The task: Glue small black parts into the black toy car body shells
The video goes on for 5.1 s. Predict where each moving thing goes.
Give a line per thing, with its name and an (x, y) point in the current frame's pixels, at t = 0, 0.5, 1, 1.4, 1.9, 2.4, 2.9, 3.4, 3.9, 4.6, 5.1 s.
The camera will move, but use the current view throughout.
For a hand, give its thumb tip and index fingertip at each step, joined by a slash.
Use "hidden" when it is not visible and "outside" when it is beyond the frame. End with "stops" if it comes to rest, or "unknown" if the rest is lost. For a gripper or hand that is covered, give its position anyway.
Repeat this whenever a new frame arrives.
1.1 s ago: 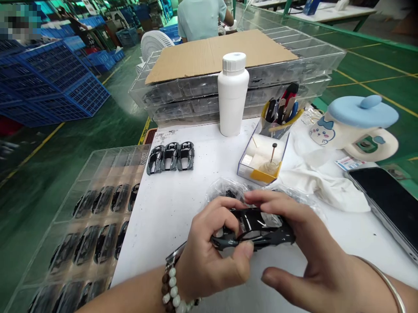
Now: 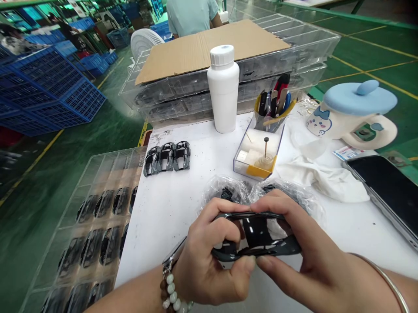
black toy car body shell: (257, 236) (256, 227) (256, 230) (258, 232) (260, 231) (262, 230) (259, 230) (253, 234) (248, 229) (244, 231) (249, 242)
white wiping cloth: (321, 177) (321, 177) (321, 177) (321, 177) (321, 177) (321, 177) (321, 177) (321, 177) (321, 177) (344, 173) hidden
thin glue applicator needle with black knob: (266, 149) (266, 149) (266, 149) (266, 149) (266, 149) (266, 149) (266, 149) (266, 149) (274, 153) (279, 157) (279, 157)
left hand: (246, 253)/(242, 254) (247, 253)/(246, 231) (245, 254)/(239, 233) (247, 255)/(243, 238) (246, 255)/(245, 234) (249, 254)/(249, 235) (246, 253)/(248, 241) (236, 255)/(243, 250) (236, 251)/(241, 244) (234, 251)/(240, 247) (242, 263)/(244, 259)
right hand: (265, 254)/(253, 214) (259, 233)/(253, 206) (250, 238)/(249, 200) (251, 240)/(251, 207) (254, 237)/(261, 209) (256, 239)/(265, 212) (255, 237)/(266, 209) (270, 160)/(269, 135) (282, 160)/(281, 137) (374, 175)/(366, 173) unknown

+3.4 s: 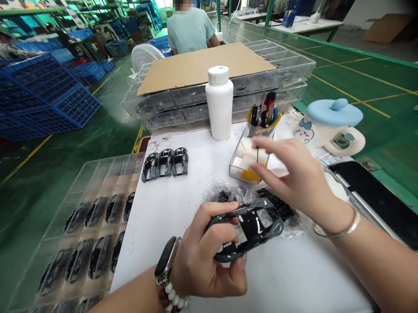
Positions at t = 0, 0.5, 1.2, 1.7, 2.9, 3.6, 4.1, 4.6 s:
black toy car body shell: (248, 230) (244, 226) (241, 227) (245, 236) (253, 248) (257, 251) (251, 240) (262, 243)
white wiping cloth: (330, 181) (330, 181) (325, 176) hidden outside outside hidden hidden
thin glue applicator needle with black knob: (257, 156) (265, 158) (268, 160) stops
left hand: (233, 251)/(240, 243) (233, 247)/(238, 238) (232, 246)/(237, 240) (239, 256)/(241, 251) (252, 269)/(249, 256) (256, 276)/(250, 264) (244, 256)/(246, 252) (240, 258)/(244, 254)
right hand: (261, 164)/(260, 143) (272, 164)/(270, 145) (348, 177)/(342, 175) unknown

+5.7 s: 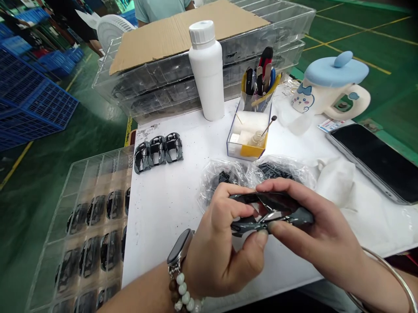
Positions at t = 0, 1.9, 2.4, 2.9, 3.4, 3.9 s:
black toy car body shell: (269, 214) (238, 196) (239, 196) (240, 196) (239, 197) (258, 219)
thin glue applicator needle with black knob: (267, 128) hidden hidden (342, 102) (265, 129) (271, 124)
left hand: (260, 235)/(260, 217) (240, 214)/(238, 208) (240, 214)/(237, 209) (237, 212)/(234, 205) (236, 215)/(234, 209) (255, 248)/(255, 252)

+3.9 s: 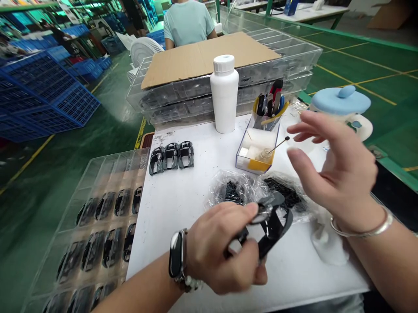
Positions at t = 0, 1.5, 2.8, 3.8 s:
black toy car body shell: (263, 226) (253, 199) (267, 223) (254, 199)
left hand: (258, 253)/(259, 254) (243, 205)/(242, 204) (262, 249)/(262, 233) (244, 202)/(240, 205)
right hand: (289, 158)/(296, 118) (264, 199)/(245, 185) (277, 235)/(259, 200) (272, 202)/(254, 174)

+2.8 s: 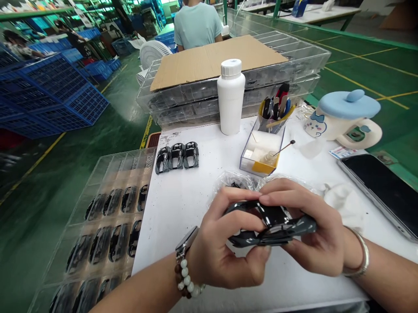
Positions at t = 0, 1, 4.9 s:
black toy car body shell: (270, 224) (259, 200) (275, 234)
black plastic car roof part: hidden (244, 191) (244, 207)
left hand: (265, 249)/(265, 233) (249, 203)/(244, 205) (261, 213)/(244, 206)
right hand: (280, 237)/(264, 201) (277, 204)/(259, 176) unknown

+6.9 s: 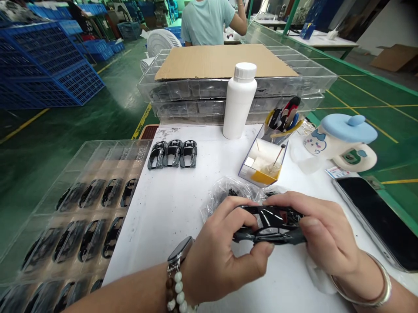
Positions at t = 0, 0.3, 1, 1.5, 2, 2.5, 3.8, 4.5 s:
left hand: (268, 249)/(262, 238) (264, 242)/(258, 230) (264, 246)/(259, 231) (259, 247)/(264, 235) (256, 241)/(260, 225) (258, 242)/(262, 227) (257, 245)/(265, 227) (257, 245)/(270, 226)
right hand: (301, 218)/(268, 208) (280, 235)/(260, 201) (274, 228)/(264, 205) (275, 230)/(266, 207) (258, 224)/(257, 204) (262, 228)/(259, 208) (261, 228)/(263, 212) (259, 231)/(261, 209)

